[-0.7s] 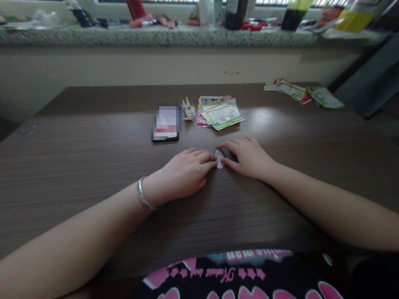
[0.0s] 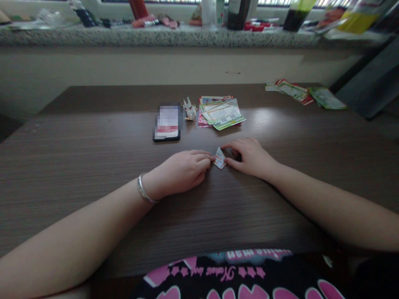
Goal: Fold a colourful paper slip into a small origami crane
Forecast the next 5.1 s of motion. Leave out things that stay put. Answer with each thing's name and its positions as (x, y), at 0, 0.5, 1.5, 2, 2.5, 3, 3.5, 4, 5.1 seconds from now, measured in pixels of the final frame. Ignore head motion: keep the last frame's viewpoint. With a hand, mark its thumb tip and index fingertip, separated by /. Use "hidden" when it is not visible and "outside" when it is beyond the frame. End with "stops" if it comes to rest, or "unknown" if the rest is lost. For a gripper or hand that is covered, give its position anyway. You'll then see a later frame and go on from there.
left hand: (206, 170)/(213, 167) (212, 170)/(218, 164) (214, 159)/(213, 153) (214, 161)/(216, 155) (214, 161)/(214, 160) (212, 162)/(215, 163) (211, 163)/(214, 165) (205, 165)/(212, 167) (211, 163)/(210, 161)
right hand: (225, 160)/(223, 150) (224, 160)/(223, 150) (220, 163)/(220, 151) (220, 162)/(222, 159) (222, 162)/(219, 161) (224, 165)/(219, 164) (224, 165)/(220, 164) (226, 165)/(220, 164) (224, 166)/(219, 159)

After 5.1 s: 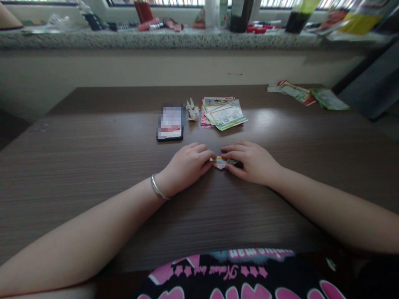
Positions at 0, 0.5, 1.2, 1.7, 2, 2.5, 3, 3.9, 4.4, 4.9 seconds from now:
left hand: (214, 163)/(213, 161) (215, 165)/(216, 160) (218, 165)/(219, 161) (214, 165)/(217, 168) (215, 167)/(218, 165) (216, 172)/(221, 168) (216, 162)/(217, 164) (216, 159)/(215, 154) (217, 160)/(216, 155) (218, 160)/(217, 160)
right hand: (227, 167)/(222, 159) (224, 168)/(219, 156) (225, 167)/(225, 160) (227, 169)/(224, 167) (227, 166)/(224, 165) (228, 160)/(225, 158) (225, 160)/(230, 159) (221, 163)/(221, 149) (221, 164)/(225, 156) (223, 161)/(226, 159)

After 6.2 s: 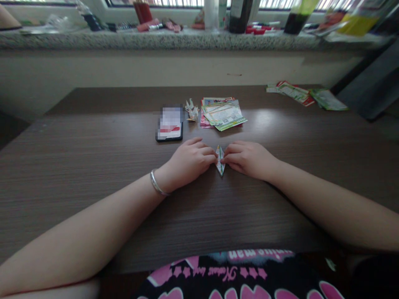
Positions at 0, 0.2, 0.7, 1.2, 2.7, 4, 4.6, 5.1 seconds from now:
left hand: (212, 162)/(217, 163) (210, 163)/(217, 163) (207, 163)/(218, 164) (211, 169)/(226, 164) (213, 171)/(220, 165) (217, 165)/(213, 166) (218, 163)/(211, 166) (219, 166)/(215, 164)
right hand: (226, 164)/(222, 164) (228, 164)/(225, 164) (234, 163)/(228, 164) (226, 166)/(222, 153) (228, 164)/(231, 165) (225, 162)/(225, 163) stops

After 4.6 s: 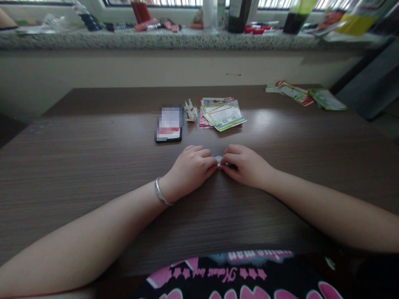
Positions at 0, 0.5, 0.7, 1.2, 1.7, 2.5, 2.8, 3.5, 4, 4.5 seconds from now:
left hand: (217, 166)/(211, 168) (218, 168)/(215, 167) (216, 168)/(214, 167) (214, 172)/(222, 168) (216, 172)/(220, 169) (214, 172)/(219, 168) (217, 173)/(222, 168) stops
right hand: (223, 167)/(222, 167) (222, 165)/(223, 165) (223, 165)/(223, 166) (224, 164)/(225, 165) (225, 165)/(226, 164) (226, 166)/(226, 165) (226, 166)/(227, 166) (227, 165)/(229, 167) (228, 165)/(230, 166) (231, 168)/(230, 170)

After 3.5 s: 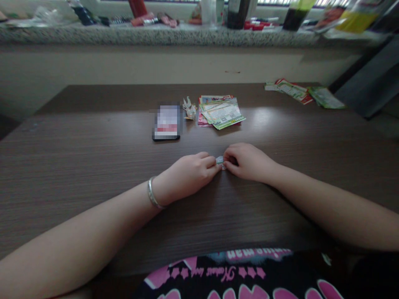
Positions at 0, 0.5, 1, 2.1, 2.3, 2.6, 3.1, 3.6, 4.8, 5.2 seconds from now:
left hand: (214, 174)/(219, 170) (214, 174)/(219, 169) (216, 172)/(221, 168) (210, 172)/(216, 172) (209, 172)/(216, 172) (209, 172)/(216, 169) (211, 169)/(218, 165) (212, 172)/(220, 167) (215, 169)/(209, 169) (216, 168)/(211, 167)
right hand: (226, 163)/(228, 166) (228, 164)/(230, 164) (231, 166)/(230, 169) (239, 167)/(234, 169) (239, 167)/(236, 169) (238, 167)/(233, 168) (232, 173)/(225, 174) (228, 168)/(222, 166) (222, 171)/(221, 168) (223, 168)/(224, 168)

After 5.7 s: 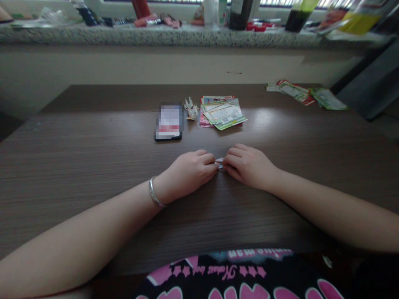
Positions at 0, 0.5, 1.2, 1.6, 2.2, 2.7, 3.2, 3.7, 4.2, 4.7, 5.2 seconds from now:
right hand: (224, 167)/(227, 166) (225, 167)/(226, 169) (226, 164)/(230, 166) (225, 163)/(231, 164) (229, 164)/(232, 164) (231, 169)/(224, 167) (230, 166)/(224, 167) (231, 167)/(225, 166) (234, 168)/(230, 168) (240, 167)/(236, 168) (231, 166)/(230, 157)

